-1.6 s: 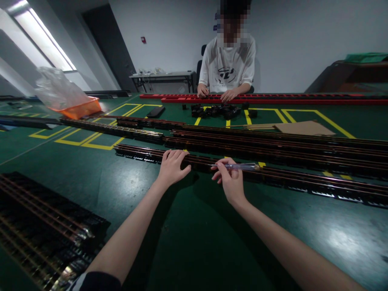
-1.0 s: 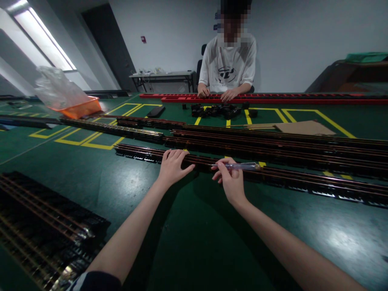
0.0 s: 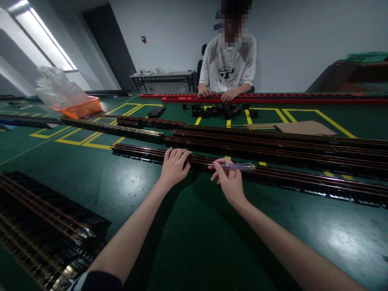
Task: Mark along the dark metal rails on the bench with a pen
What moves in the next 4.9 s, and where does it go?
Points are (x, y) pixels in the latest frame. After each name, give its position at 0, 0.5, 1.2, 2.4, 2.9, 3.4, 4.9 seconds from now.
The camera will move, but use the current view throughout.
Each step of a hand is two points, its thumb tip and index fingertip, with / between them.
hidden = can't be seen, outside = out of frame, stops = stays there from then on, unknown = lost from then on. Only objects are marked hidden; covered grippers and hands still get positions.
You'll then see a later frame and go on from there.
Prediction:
clear purple pen: (233, 167) (234, 166) (235, 166) (241, 166) (240, 166) (240, 167) (262, 172)
long dark metal rail with copper strips: (230, 168) (227, 168) (225, 167) (226, 168) (226, 167) (226, 167) (241, 171)
left hand: (188, 162)/(192, 153) (182, 161)/(191, 153) (181, 161)/(192, 154) (190, 165)/(192, 156) (195, 165)/(191, 155) stops
right hand: (213, 161)/(213, 164) (214, 161)/(213, 165) (216, 161)/(215, 165) (220, 162)/(219, 167) (220, 162)/(218, 166) (219, 163)/(218, 167) (240, 166)/(237, 168)

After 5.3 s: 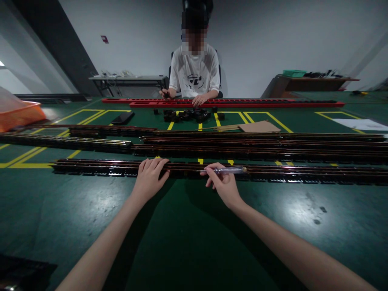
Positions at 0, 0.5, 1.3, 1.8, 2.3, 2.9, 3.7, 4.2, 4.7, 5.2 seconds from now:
clear purple pen: (225, 171) (224, 170) (228, 170) (228, 170) (227, 170) (230, 170) (231, 170) (236, 169) stops
left hand: (167, 170)/(169, 162) (167, 170)/(169, 162) (167, 171)/(169, 162) (166, 170)/(169, 160) (161, 170)/(168, 160) (157, 170)/(168, 160) (156, 172)/(169, 161) (157, 172)/(170, 162) (157, 171)/(169, 162) (163, 172)/(168, 163)
right hand: (205, 169)/(204, 171) (206, 169)/(205, 171) (209, 167)/(207, 171) (208, 167)/(207, 170) (207, 168)/(206, 171) (210, 168)/(208, 171) (210, 167)/(209, 170) (216, 166)/(215, 170) (214, 168)/(213, 171) (212, 168)/(211, 171)

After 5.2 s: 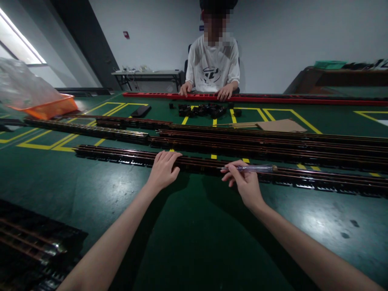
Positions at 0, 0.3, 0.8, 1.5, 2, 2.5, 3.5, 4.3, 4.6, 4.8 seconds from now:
clear purple pen: (252, 169) (242, 172) (242, 171) (240, 172) (246, 169) stops
long dark metal rail with copper strips: (221, 168) (218, 167) (217, 167) (213, 167) (211, 167) stops
left hand: (176, 165)/(182, 157) (180, 164)/(177, 156) (178, 162)/(178, 155) (170, 162)/(180, 155) (168, 162)/(181, 155) (168, 163)/(181, 155) (182, 164)/(183, 157) (180, 163)/(183, 155) stops
right hand: (227, 165)/(225, 168) (221, 169)/(218, 170) (221, 168)/(217, 169) (219, 169)/(216, 170) (224, 166)/(220, 169) stops

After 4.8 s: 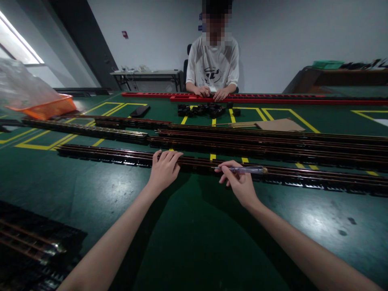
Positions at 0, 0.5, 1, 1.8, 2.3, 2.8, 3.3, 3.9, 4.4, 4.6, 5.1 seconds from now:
long dark metal rail with copper strips: (209, 167) (206, 166) (205, 166) (205, 166) (205, 166) (205, 166) (205, 166) (205, 166) (204, 166) (202, 166) (197, 165)

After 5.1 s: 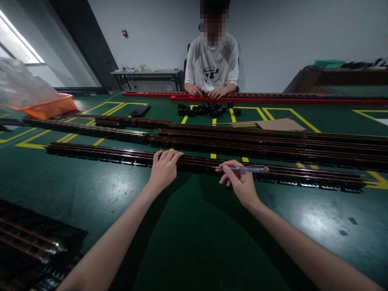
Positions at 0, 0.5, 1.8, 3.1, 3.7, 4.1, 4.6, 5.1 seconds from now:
clear purple pen: (244, 169) (248, 168) (252, 168) (251, 169) (250, 169) (248, 167) (244, 170) (245, 170)
long dark metal rail with copper strips: (198, 165) (195, 164) (195, 164) (195, 164) (194, 164) (191, 164) (185, 164) (182, 163)
left hand: (173, 162)/(183, 154) (171, 162)/(183, 154) (170, 162)/(183, 155) (187, 166)/(180, 157) (183, 164)/(180, 156) (179, 162)/(183, 155) (174, 162)/(183, 155) (171, 162)/(183, 155)
right hand: (222, 166)/(219, 168) (226, 164)/(223, 168) (230, 164)/(227, 168) (227, 165)/(225, 170) (226, 165)/(224, 169) stops

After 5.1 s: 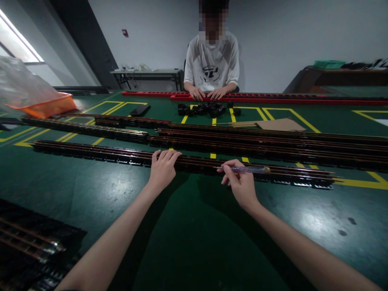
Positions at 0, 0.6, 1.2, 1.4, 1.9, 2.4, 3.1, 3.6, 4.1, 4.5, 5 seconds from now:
long dark metal rail with copper strips: (181, 162) (181, 163) (181, 163) (181, 163) (181, 163) (181, 163) (181, 162) (179, 162) (173, 162) (170, 161) (170, 161)
left hand: (170, 162)/(182, 155) (170, 162)/(182, 155) (170, 162)/(181, 156) (170, 162)/(181, 155) (172, 163)/(181, 155) (183, 165)/(180, 157) (182, 163)/(180, 157) (181, 163)/(182, 156) (173, 163)/(184, 155) stops

